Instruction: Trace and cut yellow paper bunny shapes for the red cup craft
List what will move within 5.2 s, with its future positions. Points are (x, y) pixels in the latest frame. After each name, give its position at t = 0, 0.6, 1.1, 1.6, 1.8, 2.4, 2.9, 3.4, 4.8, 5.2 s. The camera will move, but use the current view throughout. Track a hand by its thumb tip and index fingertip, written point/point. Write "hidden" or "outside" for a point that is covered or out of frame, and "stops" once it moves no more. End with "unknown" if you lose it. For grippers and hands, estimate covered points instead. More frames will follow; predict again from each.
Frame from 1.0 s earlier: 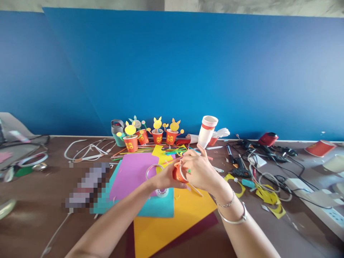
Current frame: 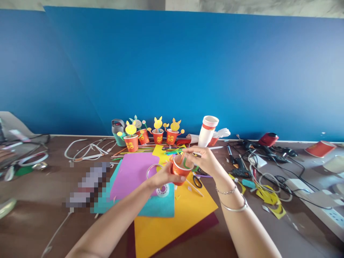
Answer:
red paper cup with straws: (182, 168) (165, 151) (167, 152) (170, 155) (176, 158) (181, 169) (176, 160) (172, 156) (166, 151) (169, 152)
black-handled scissors: (197, 181) (197, 181) (197, 181) (197, 181) (197, 181) (197, 181) (197, 181) (197, 181) (197, 165) (196, 158)
left hand: (187, 178)/(187, 166) (171, 151)/(167, 142) (173, 153)/(170, 143) (178, 157)/(173, 147) (184, 168)/(179, 151) (184, 186)/(185, 160) (181, 168)/(181, 153) (177, 159)/(174, 150) (171, 154)/(167, 146) (174, 158)/(169, 147)
right hand: (186, 151)/(183, 150) (171, 175)/(181, 178) (171, 175)/(176, 180) (185, 161)/(185, 166) (187, 149)/(186, 145) (181, 155)/(180, 160) (194, 140)/(188, 145) (189, 148)/(187, 150) (206, 172)/(199, 168) (189, 162)/(192, 159)

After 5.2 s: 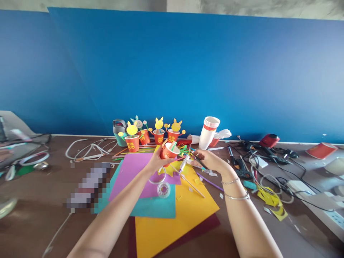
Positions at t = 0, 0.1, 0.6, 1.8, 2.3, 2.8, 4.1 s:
black-handled scissors: (197, 158) (197, 158) (197, 158) (198, 156) (187, 158) (186, 158) (193, 175)
left hand: (176, 159)/(171, 148) (176, 159)/(171, 148) (175, 158)/(171, 150) (177, 158)/(168, 147) (175, 159)/(167, 146) (174, 159)/(167, 147) (169, 151)/(167, 145)
right hand: (190, 163)/(193, 160) (190, 162)/(193, 160) (190, 164)/(193, 162) (190, 159)/(193, 160) (181, 163)/(185, 163) (183, 162)/(184, 162) (194, 182)/(193, 175)

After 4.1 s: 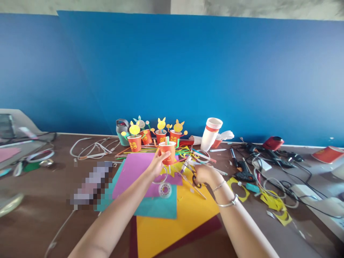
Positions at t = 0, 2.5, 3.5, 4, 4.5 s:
red paper cup with straws: (168, 153) (168, 151) (172, 153) (175, 155) (174, 158)
black-handled scissors: (195, 176) hidden (202, 176) stops
left hand: (171, 152)/(169, 145) (173, 151)/(171, 144) (177, 153)/(175, 147) (164, 144)/(165, 146) (168, 144)/(165, 147)
right hand: (195, 183)/(195, 176) (171, 175)/(175, 178) (172, 175)/(172, 166) (173, 165)/(175, 159) (172, 168)/(175, 162)

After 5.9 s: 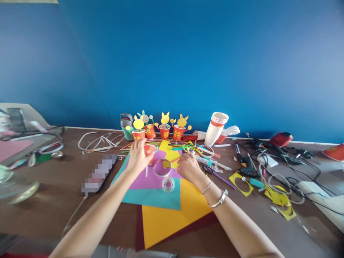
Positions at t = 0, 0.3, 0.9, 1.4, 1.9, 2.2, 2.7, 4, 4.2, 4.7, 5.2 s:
yellow paper scrap: (172, 158) (172, 158) (176, 157) (175, 156) (172, 161) (174, 160) (176, 170) (181, 177) stops
large thin white tape ring: (162, 168) (163, 165) (165, 156) (161, 151) (159, 153) stops
small clear tape roll: (168, 185) (168, 185) (168, 185) (168, 185) (168, 185) (169, 184) (182, 166) (171, 178) (171, 177) stops
left hand: (153, 153)/(149, 144) (165, 172)/(164, 171) (163, 163)/(164, 164) (160, 160)/(161, 160) (164, 168)/(172, 164) (167, 177)/(173, 177) (163, 176)/(172, 174) (170, 184)/(176, 165) (171, 183)/(176, 164) stops
right hand: (178, 167)/(180, 167) (177, 169)/(178, 172) (184, 171)/(183, 174) (185, 166)/(183, 169) (180, 180)/(179, 181) (172, 189)/(171, 179) (181, 172)/(181, 160) (199, 159)/(196, 157) (200, 165)/(200, 157) (207, 155)/(205, 153) (210, 153)/(208, 150)

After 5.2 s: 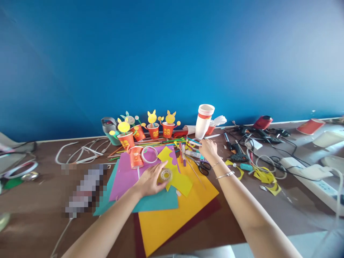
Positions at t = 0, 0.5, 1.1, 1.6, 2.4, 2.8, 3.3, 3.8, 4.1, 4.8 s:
yellow paper scrap: (176, 174) (175, 174) (176, 176) (175, 177) (175, 176) (175, 176) (175, 176) (170, 173) (162, 164) (161, 162)
small clear tape roll: (166, 175) (166, 176) (166, 176) (166, 177) (164, 172) (162, 171) (165, 175) (161, 172) (175, 183) (169, 181)
white marker pen: hidden hidden (182, 150) (179, 141) (177, 144) (176, 146) (178, 144) (182, 142) (182, 145) (182, 152)
left hand: (165, 181)/(167, 163) (166, 182)/(167, 163) (167, 183)/(168, 163) (166, 185)/(168, 165) (164, 180)/(163, 161) (164, 178)/(161, 162) (168, 182)/(169, 169) (161, 177)/(166, 163) (180, 192)/(178, 170) (172, 188)/(174, 171)
right hand: (201, 146)/(199, 144) (185, 159)/(186, 157) (185, 160)/(186, 159) (181, 149)/(183, 154) (178, 146)/(182, 152) (179, 150)/(181, 152) (180, 147)/(180, 149) (181, 146)/(182, 147) (179, 148)/(180, 150) (178, 152)/(179, 153)

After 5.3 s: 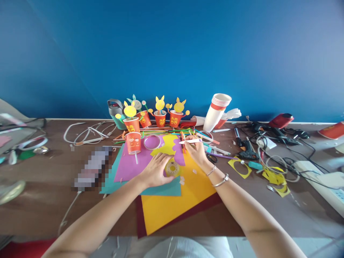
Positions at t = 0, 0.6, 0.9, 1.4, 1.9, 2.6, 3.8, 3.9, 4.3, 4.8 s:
white marker pen: (190, 141) (184, 151) (181, 152) (182, 157) (186, 156) (186, 156) (184, 156) (184, 157) (185, 157) (189, 162)
left hand: (173, 177)/(175, 158) (173, 176)/(171, 164) stops
right hand: (185, 142)/(185, 143) (176, 147)/(181, 153) (174, 149)/(173, 152) (174, 155)/(174, 157) (180, 151)/(185, 158) (180, 156)/(184, 160) (179, 156)/(185, 159) (180, 157)/(185, 159) (180, 157)/(185, 160) (183, 161)/(187, 166)

